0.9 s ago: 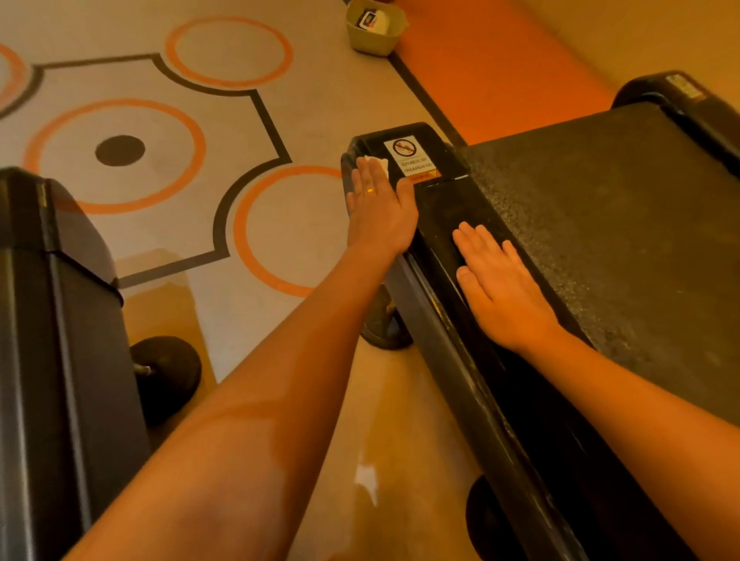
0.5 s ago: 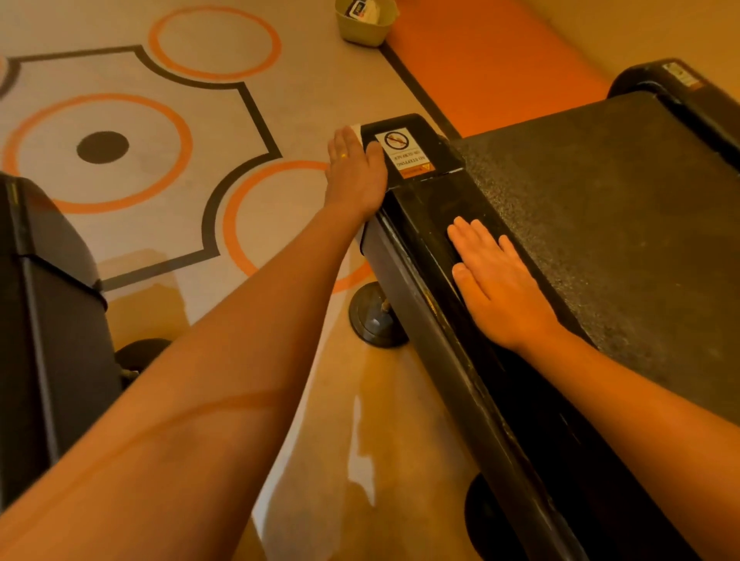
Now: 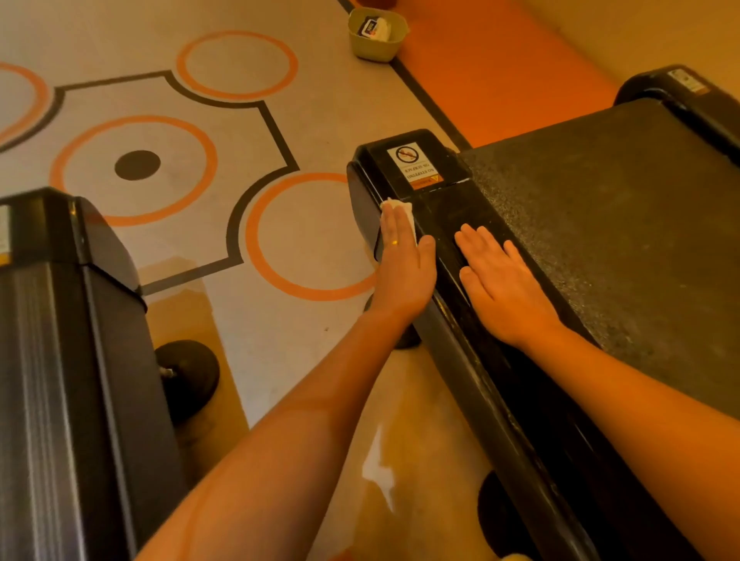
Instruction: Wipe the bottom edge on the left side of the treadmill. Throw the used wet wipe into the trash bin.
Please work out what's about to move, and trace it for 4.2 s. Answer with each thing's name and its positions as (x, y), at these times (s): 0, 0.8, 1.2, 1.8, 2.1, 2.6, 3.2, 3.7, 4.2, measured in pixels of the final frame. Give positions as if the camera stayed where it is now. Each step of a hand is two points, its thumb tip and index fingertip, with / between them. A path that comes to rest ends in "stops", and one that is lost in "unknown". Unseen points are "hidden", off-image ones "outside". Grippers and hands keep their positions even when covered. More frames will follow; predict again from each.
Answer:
white wet wipe: (401, 212) (428, 298) (345, 520) outside hidden hidden hidden outside outside
left hand: (424, 236)/(393, 203) (425, 305)/(419, 285) (352, 510)/(332, 476) outside unknown
right hand: (464, 264)/(460, 228) (470, 282)/(466, 246) (499, 437)/(478, 408) outside/(642, 558) outside unknown

